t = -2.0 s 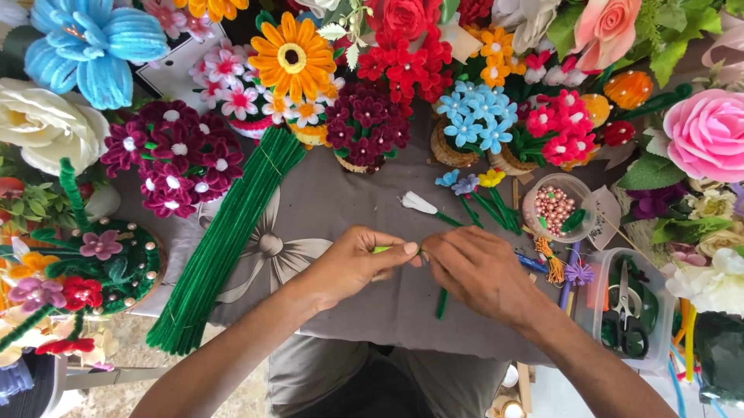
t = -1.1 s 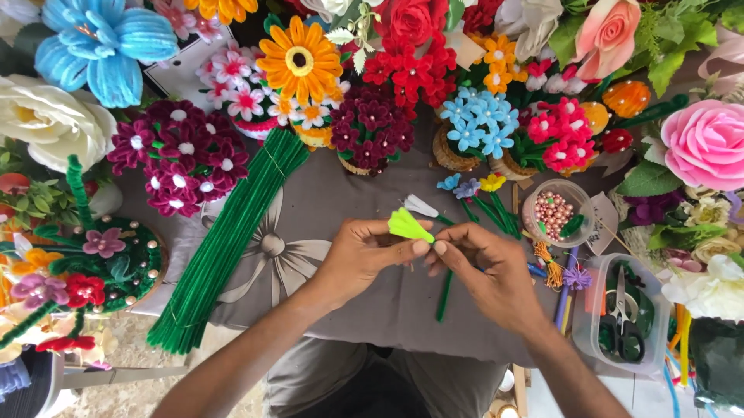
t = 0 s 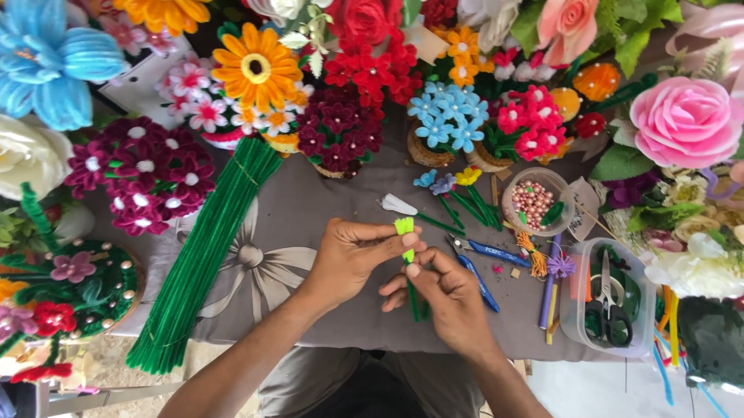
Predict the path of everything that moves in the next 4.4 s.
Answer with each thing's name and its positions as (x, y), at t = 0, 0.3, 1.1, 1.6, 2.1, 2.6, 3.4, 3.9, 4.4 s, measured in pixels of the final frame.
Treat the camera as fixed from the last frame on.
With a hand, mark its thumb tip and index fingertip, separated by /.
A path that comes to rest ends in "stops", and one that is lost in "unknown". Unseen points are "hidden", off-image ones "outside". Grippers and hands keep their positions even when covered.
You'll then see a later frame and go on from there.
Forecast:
lime-green pipe-cleaner flower with dark green stem: (410, 260) (403, 261) (408, 247) (430, 243) (443, 245) (447, 247) (455, 252) stops
blue-handled wire cutters: (479, 261) (479, 261) (480, 265) (495, 270) (499, 277) (504, 283) (516, 289) stops
left hand: (412, 242)/(418, 231) (408, 241)/(418, 236) (427, 245)/(438, 236) (446, 246)/(454, 238) (459, 248)/(463, 239) (462, 251)/(468, 244) (469, 259)/(476, 253) (475, 263)/(476, 269) (469, 265)/(475, 260)
right hand: (410, 266)/(398, 271) (411, 281)/(408, 278) (474, 295)/(499, 257) (496, 290)/(485, 255) (497, 294)/(488, 269) (499, 294)/(492, 274) (501, 294)/(497, 280) (500, 294)/(495, 279) (504, 297)/(502, 284)

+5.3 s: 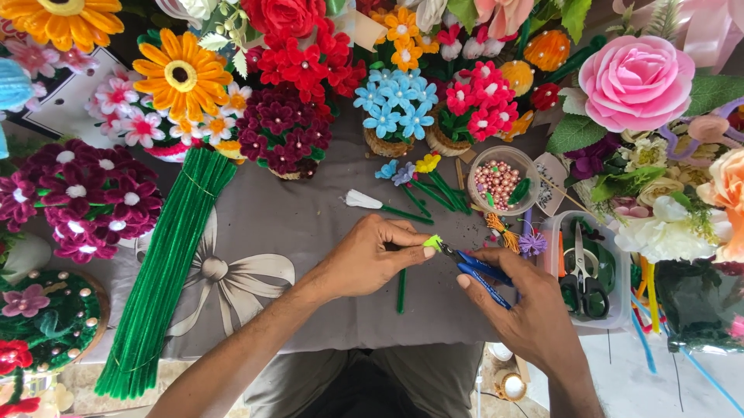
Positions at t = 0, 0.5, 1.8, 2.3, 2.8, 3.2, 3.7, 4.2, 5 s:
right hand: (465, 280)/(470, 260) (467, 283)/(476, 272) (462, 279)/(469, 280) (457, 277)/(466, 264) (459, 273)/(460, 265) (468, 268)/(471, 262) (466, 273)/(465, 263) (466, 276)/(468, 266) (469, 279)/(468, 279)

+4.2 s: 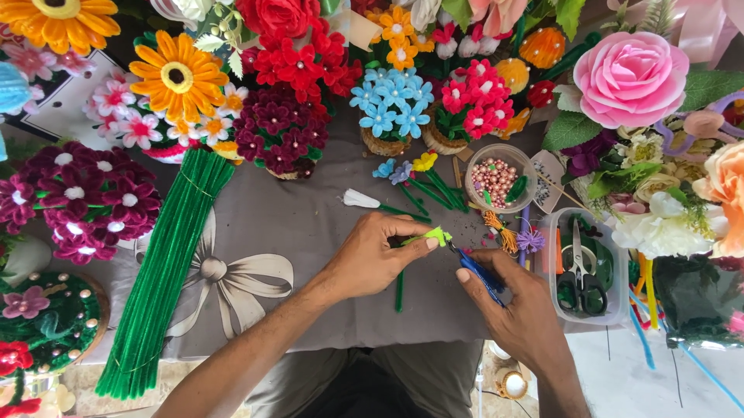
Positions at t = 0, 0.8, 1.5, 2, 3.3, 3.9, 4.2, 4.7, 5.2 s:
lime-green pipe-cleaner flower with dark green stem: (421, 239) (425, 245) (412, 231) (414, 243) (400, 268) (380, 261) (368, 253) (355, 240) (361, 222)
blue-handled wire cutters: (477, 268) (480, 275) (482, 272) (487, 270) hidden (453, 291) stops
left hand: (437, 240)/(442, 239) (441, 246)/(445, 244) (443, 227)/(443, 221) (436, 210)/(434, 249) (417, 249)/(431, 257) (401, 241)/(415, 244) (389, 227)/(393, 239) (358, 231)/(368, 243) (363, 217)/(373, 228)
right hand: (464, 274)/(466, 264) (466, 277)/(466, 277) (469, 275)/(476, 265) (469, 274)/(493, 259) (434, 266)/(437, 235) (455, 233)/(466, 242) (380, 243)/(379, 214) (373, 212)/(368, 210) (380, 200)/(372, 194)

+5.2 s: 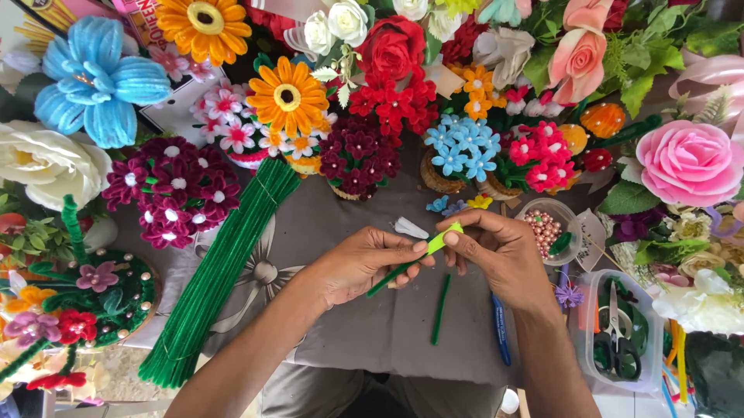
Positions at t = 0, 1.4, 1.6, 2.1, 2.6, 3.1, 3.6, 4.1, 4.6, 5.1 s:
lime-green pipe-cleaner flower with dark green stem: (423, 252) (425, 256) (419, 258) (422, 262) (422, 255) (419, 234) (426, 243) (428, 249) stops
left hand: (427, 248)/(432, 259) (429, 263)/(431, 267) (426, 268)/(427, 271) (429, 265)/(425, 275) (429, 259)/(424, 274) (424, 235)/(427, 232) (433, 248)/(433, 241) (434, 257)/(432, 249) (433, 262)/(434, 253) (434, 259)/(437, 259)
right hand: (446, 235)/(437, 227) (439, 243)/(437, 244) (436, 246)/(432, 244) (434, 248)/(429, 240) (434, 243)/(430, 241) (442, 233)/(441, 203) (443, 235)/(443, 219) (441, 229)/(435, 237) stops

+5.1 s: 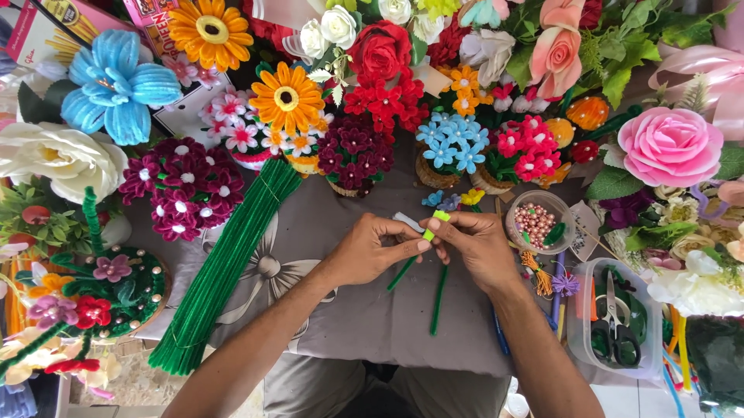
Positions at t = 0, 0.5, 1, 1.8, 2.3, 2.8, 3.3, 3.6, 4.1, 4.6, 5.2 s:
lime-green pipe-cleaner flower with dark green stem: (423, 242) (426, 238) (417, 224) (423, 230) (421, 225) (418, 226) (420, 228) (423, 232) (418, 221) (407, 211) (409, 221)
left hand: (428, 246)/(431, 247) (430, 243)/(433, 245) (423, 222)/(426, 223) (426, 230)/(429, 228) (422, 224)/(426, 218) (418, 222)/(426, 220) (419, 229)/(424, 222) (424, 235)/(427, 227) (418, 220)/(421, 216) (409, 209)/(410, 205) (410, 222)/(419, 218)
right hand: (430, 218)/(428, 232) (432, 220)/(434, 234) (437, 217)/(433, 211) (441, 213)/(439, 207) (447, 213)/(448, 212) (449, 211)/(447, 209) (450, 213)/(458, 199) (447, 213)/(451, 206) (447, 213)/(448, 214) (435, 233)/(436, 234) (447, 217)/(444, 212)

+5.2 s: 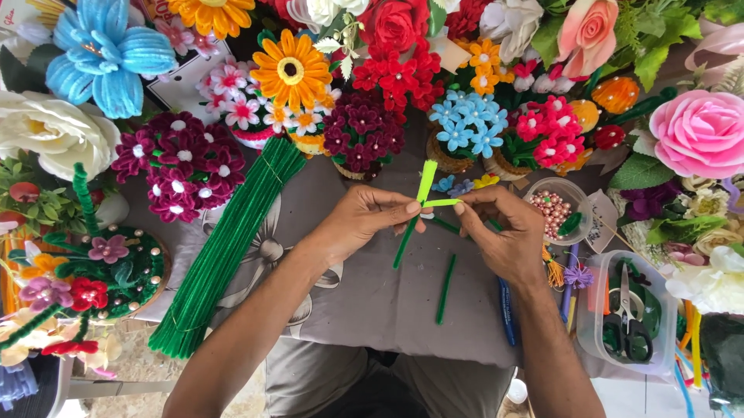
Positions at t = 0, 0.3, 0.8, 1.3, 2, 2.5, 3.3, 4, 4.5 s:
lime-green pipe-cleaner flower with dark green stem: (420, 207) (423, 215) (434, 218) (429, 209) (425, 201) (435, 215) (437, 218) (435, 220) (428, 215)
left hand: (421, 208)/(430, 204) (425, 219)/(431, 215) (435, 226)/(435, 216) (429, 212)/(433, 203) (427, 205)/(430, 198) (436, 220)/(435, 214) (435, 215)/(441, 219) (440, 216)/(444, 209) (429, 203)/(433, 207)
right hand: (459, 204)/(456, 199) (463, 202)/(461, 179) (462, 205)/(460, 202) (450, 211)/(454, 204) (452, 218)/(438, 226) (466, 205)/(468, 199) (462, 208)/(463, 203) (456, 211)/(458, 204) (454, 215)/(457, 213)

